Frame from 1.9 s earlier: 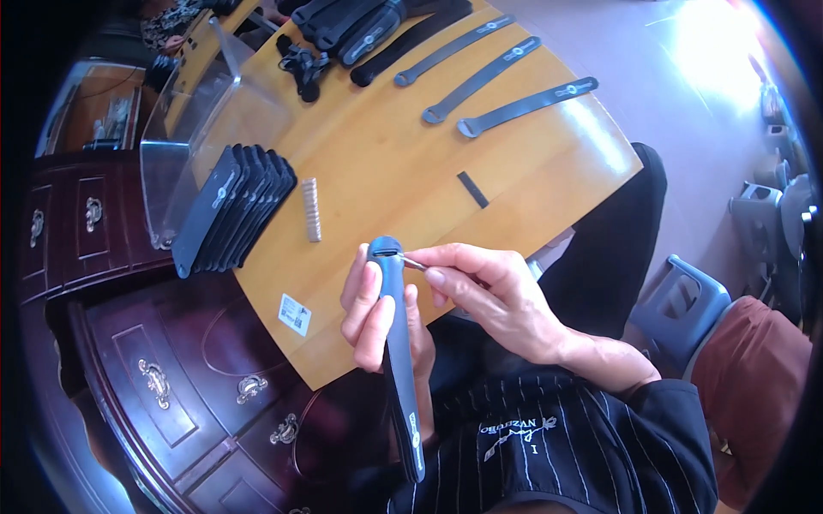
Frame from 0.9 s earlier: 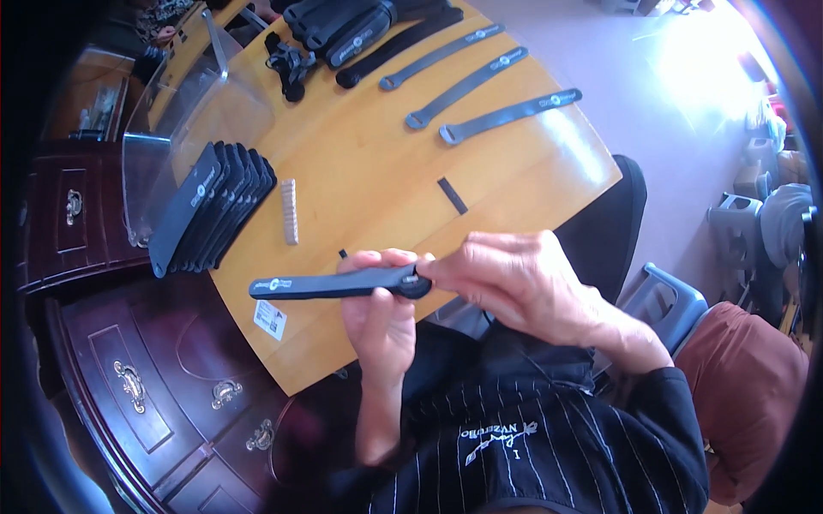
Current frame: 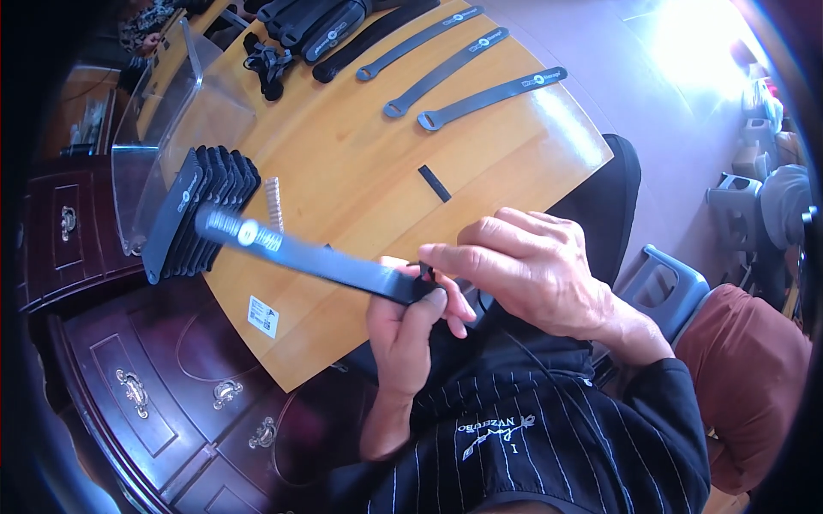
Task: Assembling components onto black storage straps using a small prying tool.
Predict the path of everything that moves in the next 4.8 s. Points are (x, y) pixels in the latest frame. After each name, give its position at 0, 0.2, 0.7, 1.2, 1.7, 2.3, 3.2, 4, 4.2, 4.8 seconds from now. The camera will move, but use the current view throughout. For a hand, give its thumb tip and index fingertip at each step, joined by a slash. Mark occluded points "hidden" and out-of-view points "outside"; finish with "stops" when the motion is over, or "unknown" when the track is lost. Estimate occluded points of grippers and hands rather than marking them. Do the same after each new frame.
small metal prying tool: (425, 216) (429, 204) (475, 255) (497, 189) (509, 147) (500, 150) (396, 294) (384, 284) stops
stack of gray storage straps: (319, 262) (407, 222) (429, 212) (460, 268) (363, 223) (354, 218) (285, 300) (298, 336) (306, 348) (347, 375)
gray storage strap with logo: (319, 262) (407, 222) (430, 205) (667, 76) (551, 118) (531, 133) stops
gray storage strap with logo: hidden hidden hidden (460, 268) (363, 223) (354, 218) (285, 300) (298, 336) (306, 348) (347, 375)
left hand: (433, 292)/(432, 277) (468, 322)/(479, 314) (417, 276)/(461, 317) (419, 339)/(447, 383) (375, 284)/(418, 290) (345, 276)/(394, 267) (328, 290)/(310, 254) (341, 299)/(302, 276) (342, 304)/(306, 289) (363, 320)/(318, 313)
right hand: (474, 281)/(441, 252) (478, 210)/(455, 180) (465, 309)/(434, 215) (699, 68)/(689, 66) (524, 160)/(529, 144) (499, 187)/(510, 138) (427, 309)/(407, 281) (416, 301)/(388, 268) (411, 298)/(387, 271) (404, 303)/(374, 275)

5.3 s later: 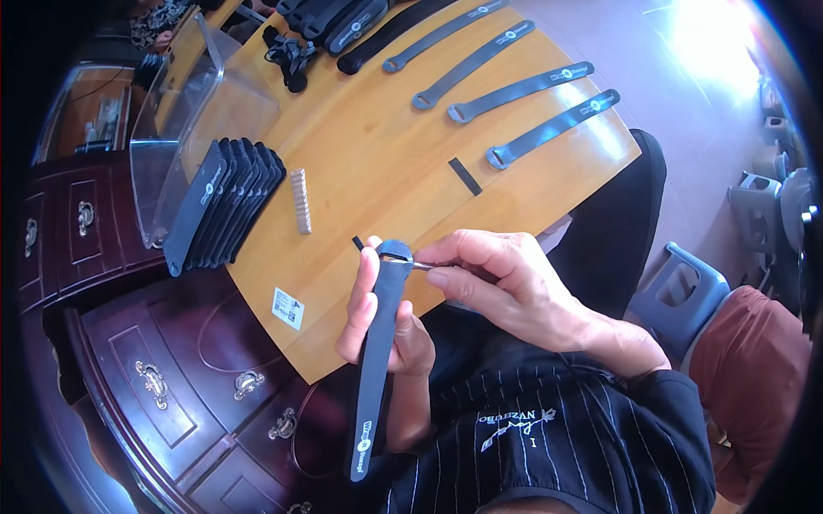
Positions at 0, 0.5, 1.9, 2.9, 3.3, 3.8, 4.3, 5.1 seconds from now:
small metal prying tool: (418, 265) (428, 261) hidden hidden hidden (415, 319) hidden hidden
stack of gray storage straps: (377, 357) (336, 330) (312, 324) (379, 316) (309, 256) (385, 242) (397, 305) (326, 154)
gray storage strap with logo: (377, 357) (336, 330) (312, 324) (397, 328) (329, 289) (384, 246) (409, 64) (752, 201)
left hand: (401, 309)/(363, 298) (378, 308)/(355, 278) (423, 311)/(423, 300) (461, 381)/(473, 363) (351, 316)/(383, 326) (382, 318)/(432, 339) (374, 376)/(417, 386) (313, 190)/(318, 192)
right hand: (437, 277)/(425, 257) (450, 269)/(424, 239) (451, 317)/(419, 301) (444, 274)/(404, 269) (463, 302)/(426, 275) (420, 336)/(365, 291) (473, 14)/(467, 10) (756, 178)/(744, 165)

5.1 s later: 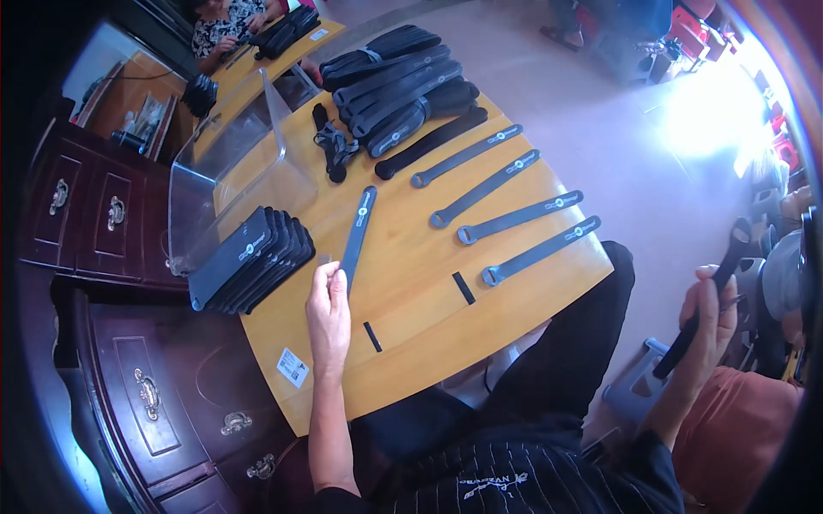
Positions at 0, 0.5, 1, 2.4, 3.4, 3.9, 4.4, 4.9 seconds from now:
small metal prying tool: hidden hidden (593, 331) (486, 380) (516, 306) (506, 274) (492, 256) (494, 255)
gray storage strap with logo: (705, 302) (627, 306) (576, 324) (429, 415) (433, 356) (425, 306) (416, 301) (413, 300)
left hand: (338, 271)/(341, 273) (336, 280)/(330, 272) (346, 265)/(340, 260) (373, 413)/(363, 391) (371, 388)/(369, 383) (363, 341)/(366, 343) (358, 334)/(350, 325) (360, 330)/(350, 322)
right hand: (709, 282)/(700, 273) (619, 293)/(610, 293) (555, 324)/(554, 319) (493, 406)/(492, 380) (492, 320)/(496, 322) (489, 285)/(500, 283) (475, 267)/(491, 263) (473, 263)/(491, 265)

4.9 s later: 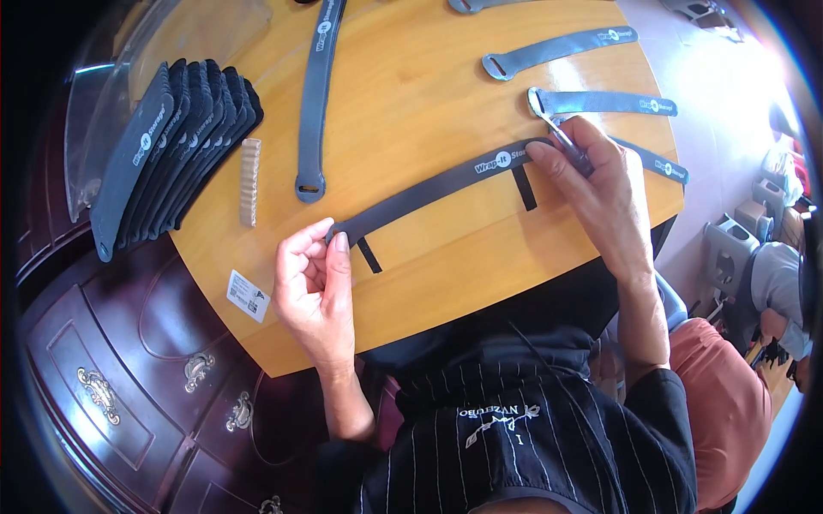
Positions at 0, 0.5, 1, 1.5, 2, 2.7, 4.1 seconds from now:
small metal prying tool: (567, 143) (551, 146) (549, 141) (515, 144) (504, 151) (488, 163) (597, 161)
gray storage strap with logo: (643, 157) (643, 157) (643, 157) (643, 157) (643, 157) (643, 157) (616, 171)
gray storage strap with logo: (431, 190) (432, 188) (435, 182) (426, 184) (412, 192) (425, 193) (442, 186)
left hand: (340, 236)/(324, 223) (338, 236)/(325, 223) (337, 234)/(326, 222) (336, 238)/(331, 232) (413, 253)/(381, 199) (418, 276)/(372, 214) (488, 222)/(513, 186)
right hand: (536, 147)/(555, 155) (533, 153)/(552, 153) (534, 148)/(561, 148) (511, 152)/(533, 148) (440, 179)/(473, 170) (479, 170)/(508, 163) (599, 175)/(609, 164)

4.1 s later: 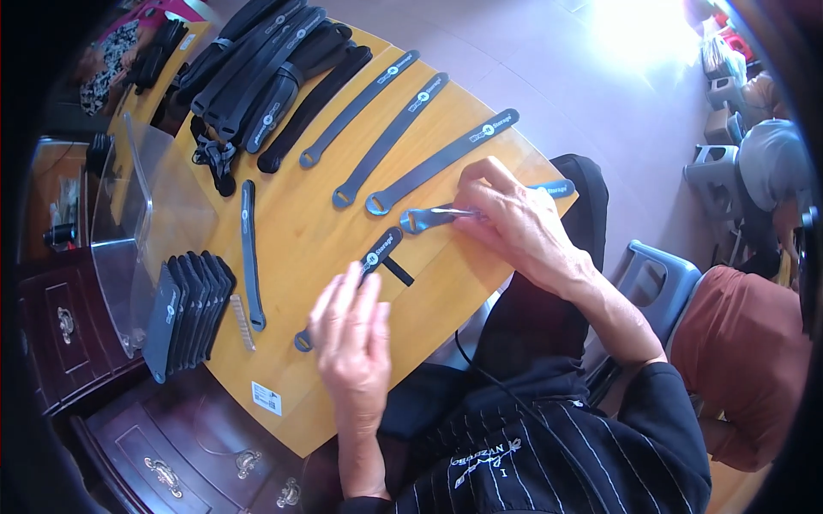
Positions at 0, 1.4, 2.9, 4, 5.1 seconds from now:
small metal prying tool: (455, 212) (466, 229) (448, 212) (442, 228) (431, 232)
gray storage strap with logo: (489, 206) (356, 325) (347, 308) (350, 297) (345, 289)
left hand: (376, 307)/(373, 277) (314, 382)/(315, 373) (319, 351)/(314, 363) (305, 354)/(309, 371) unknown
right hand: (462, 223)/(469, 207) (433, 261)/(446, 260) (425, 234)/(441, 240) (413, 249)/(432, 247) (407, 247)/(428, 240)

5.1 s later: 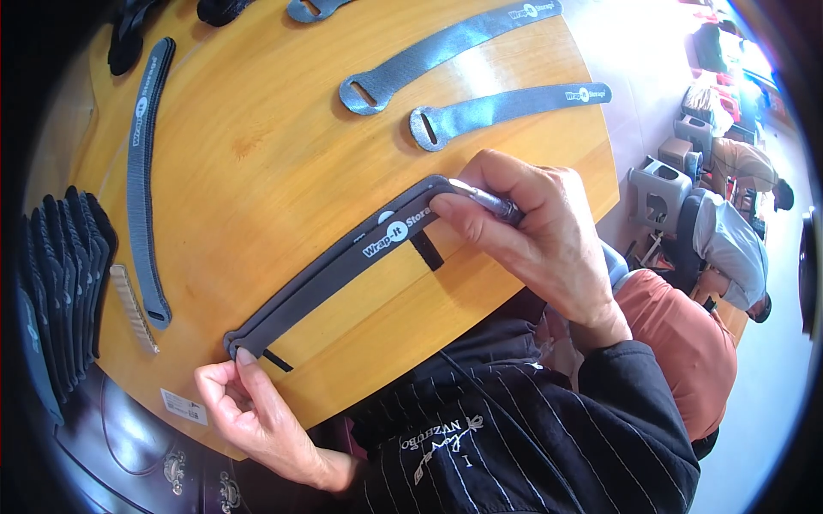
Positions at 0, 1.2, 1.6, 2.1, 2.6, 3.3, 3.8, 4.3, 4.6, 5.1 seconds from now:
small metal prying tool: (486, 199) (481, 195) (504, 161) (497, 159) (369, 242) (554, 101) (538, 206) (503, 281) (544, 237) (552, 197)
gray storage strap with logo: (334, 274) (336, 273) (330, 282) (317, 290) (315, 290) (340, 261) (321, 286) stops
gray storage strap with logo: (511, 105) (511, 105) (511, 105) (511, 105) (511, 105) (501, 105) (490, 221) (401, 338) (394, 327) (367, 309)
right hand: (445, 212)/(470, 206) (443, 207)/(468, 200) (459, 189)/(488, 177) (448, 189)/(473, 181) (349, 267)/(384, 231) (524, 119)/(535, 99) (537, 217)/(549, 192) (480, 305)/(488, 275) (494, 269)/(502, 250) (498, 231)/(509, 221)

